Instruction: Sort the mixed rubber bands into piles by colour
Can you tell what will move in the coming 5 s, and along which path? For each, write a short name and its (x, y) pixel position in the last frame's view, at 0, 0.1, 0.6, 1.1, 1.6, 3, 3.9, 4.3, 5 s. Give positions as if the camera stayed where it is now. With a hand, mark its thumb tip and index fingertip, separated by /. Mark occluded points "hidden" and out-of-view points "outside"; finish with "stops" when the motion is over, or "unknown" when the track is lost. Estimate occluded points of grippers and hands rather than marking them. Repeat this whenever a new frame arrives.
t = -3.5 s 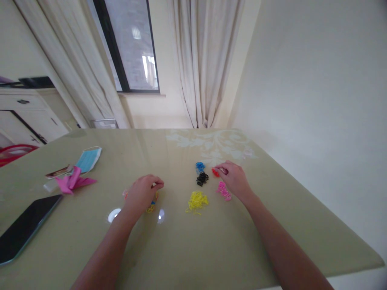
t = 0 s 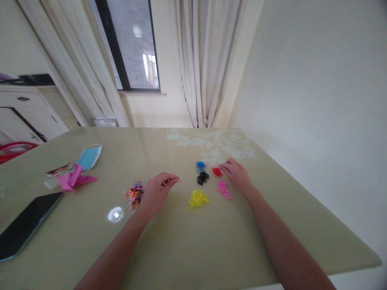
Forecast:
pink rubber band: (180, 181) (185, 183) (192, 187) (219, 169) (222, 185) hidden hidden hidden hidden
red rubber band: hidden hidden hidden hidden hidden (191, 186) (219, 162) (217, 169) hidden
blue rubber band: hidden hidden hidden hidden hidden hidden hidden (171, 179) (191, 185)
left hand: (177, 179)/(179, 181) (181, 180)/(183, 182) (190, 186)/(192, 190) (158, 184)/(157, 183) (155, 185)/(155, 190) (188, 185)/(189, 187) (162, 183)/(163, 186) (168, 179)/(170, 181) (187, 186)/(186, 182)
right hand: (222, 166)/(218, 169) (220, 165)/(216, 168) (194, 194)/(192, 188) (222, 172)/(222, 166) (224, 184)/(223, 186) (196, 185)/(195, 187) (223, 164)/(220, 167) (222, 168)/(219, 171) (198, 184)/(196, 179)

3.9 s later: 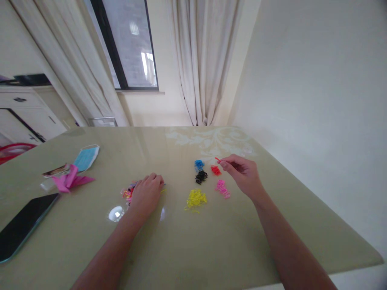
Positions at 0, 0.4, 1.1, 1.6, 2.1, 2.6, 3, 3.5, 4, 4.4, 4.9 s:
blue rubber band: hidden (170, 178) (189, 184) (209, 172) (207, 162) (204, 165) hidden hidden hidden hidden hidden
yellow rubber band: hidden hidden hidden hidden hidden hidden (188, 186) (193, 178) (202, 174) (196, 183) (196, 197)
left hand: (160, 182)/(161, 186) (166, 179)/(169, 181) (186, 186)/(184, 182) (169, 185)/(168, 184) (164, 187)/(165, 189) (175, 181)/(177, 183) (186, 187)/(186, 185) (173, 182)/(173, 180) (155, 187)/(157, 192) (153, 190)/(159, 187) (154, 186)/(161, 187)
right hand: (222, 163)/(219, 166) (221, 167)/(219, 170) (196, 183)/(195, 178) (214, 171)/(212, 170) (211, 164)/(210, 165) (205, 164)/(205, 167) (187, 186)/(188, 183) (197, 177)/(197, 178) (207, 173)/(206, 172) (200, 182)/(200, 182) (198, 194)/(198, 196)

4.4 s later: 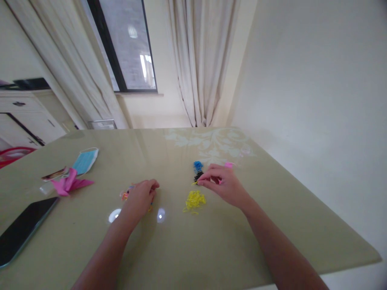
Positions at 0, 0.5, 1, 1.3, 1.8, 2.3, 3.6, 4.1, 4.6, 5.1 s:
yellow rubber band: (195, 184) (196, 198) hidden hidden hidden hidden hidden hidden hidden hidden
black rubber band: hidden hidden (178, 187) (184, 190) (191, 181) (211, 169) hidden hidden hidden hidden
yellow rubber band: hidden hidden hidden hidden hidden hidden (185, 190) (208, 170) (197, 181) (193, 196)
left hand: (152, 191)/(158, 189) (154, 188)/(160, 189) (177, 185)/(176, 184) (184, 191)/(182, 189) (173, 183)/(173, 184) (152, 188)/(156, 193) (185, 189)/(183, 187) (147, 185)/(146, 187) (156, 182)/(157, 186) (173, 180)/(174, 179)
right hand: (198, 182)/(198, 183) (197, 195)/(198, 197) (187, 193)/(187, 184) (187, 192)/(186, 191) (197, 182)/(195, 181) (215, 170)/(216, 167) (185, 193)/(186, 192) (210, 173)/(212, 170) (200, 183)/(202, 181) (193, 198)/(191, 196)

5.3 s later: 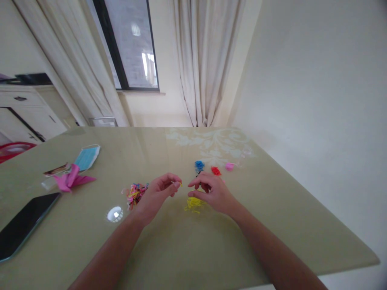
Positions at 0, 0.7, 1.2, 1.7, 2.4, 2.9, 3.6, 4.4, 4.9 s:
yellow rubber band: (180, 183) (188, 187) (208, 173) (198, 180) (195, 192) hidden hidden hidden hidden
blue rubber band: hidden hidden hidden hidden hidden hidden (185, 188) (208, 170) (223, 160)
left hand: (180, 183)/(180, 183) (188, 188)/(186, 189) (156, 184)/(155, 182) (149, 186)/(154, 186) (154, 181)/(160, 179) (159, 179)/(162, 181) (187, 189)/(186, 186) (183, 183)/(181, 180) (184, 183)/(183, 184)
right hand: (187, 194)/(189, 188) (189, 187)/(190, 188) (212, 175)/(210, 177) (200, 182)/(200, 184) (196, 192)/(196, 192) (196, 189)/(196, 191) (187, 189)/(186, 189) (209, 170)/(208, 172) (223, 160)/(222, 161)

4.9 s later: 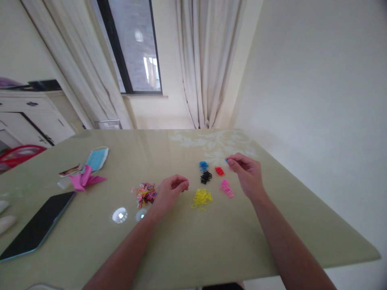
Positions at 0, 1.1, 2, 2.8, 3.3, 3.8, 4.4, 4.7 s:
pink rubber band: hidden (190, 184) (229, 167) (226, 185) hidden hidden hidden hidden
black rubber band: hidden hidden hidden hidden (168, 181) (189, 186) (195, 191) (212, 174)
left hand: (189, 182)/(188, 184) (191, 183)/(189, 182) (162, 186)/(163, 187) (165, 179)/(167, 181) (164, 180)/(167, 181) (187, 187)/(188, 188) (197, 195)/(196, 193) (194, 192)/(195, 192)
right hand: (227, 160)/(226, 161) (191, 185)/(191, 184) (232, 167)/(231, 166) (228, 185)/(227, 187) (215, 180)/(215, 182) (195, 192)/(195, 185) (197, 191)/(197, 193) (213, 174)/(211, 176)

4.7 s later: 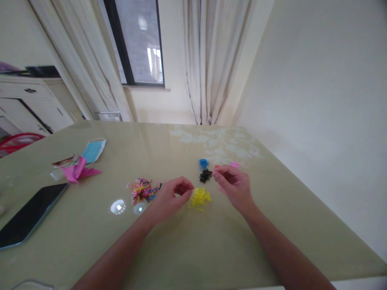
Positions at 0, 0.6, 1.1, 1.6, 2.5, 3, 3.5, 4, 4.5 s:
pink rubber band: hidden (184, 175) (191, 182) (195, 187) (229, 169) (227, 185) hidden hidden hidden
blue rubber band: hidden hidden hidden hidden hidden hidden (194, 188) (203, 181) (214, 172)
left hand: (193, 191)/(193, 190) (184, 177)/(185, 177) (189, 182)/(190, 183) (194, 186)/(193, 188) (162, 182)/(164, 186) (163, 176)/(164, 178) (193, 189)/(194, 189) (194, 190)/(193, 188) (188, 184)/(187, 182)
right hand: (213, 174)/(212, 175) (213, 172)/(212, 173) (206, 177)/(204, 179) (198, 188)/(198, 189) (231, 171)/(229, 170) (229, 185)/(230, 188) (200, 194)/(201, 188) (207, 182)/(203, 181) (218, 175)/(216, 170)

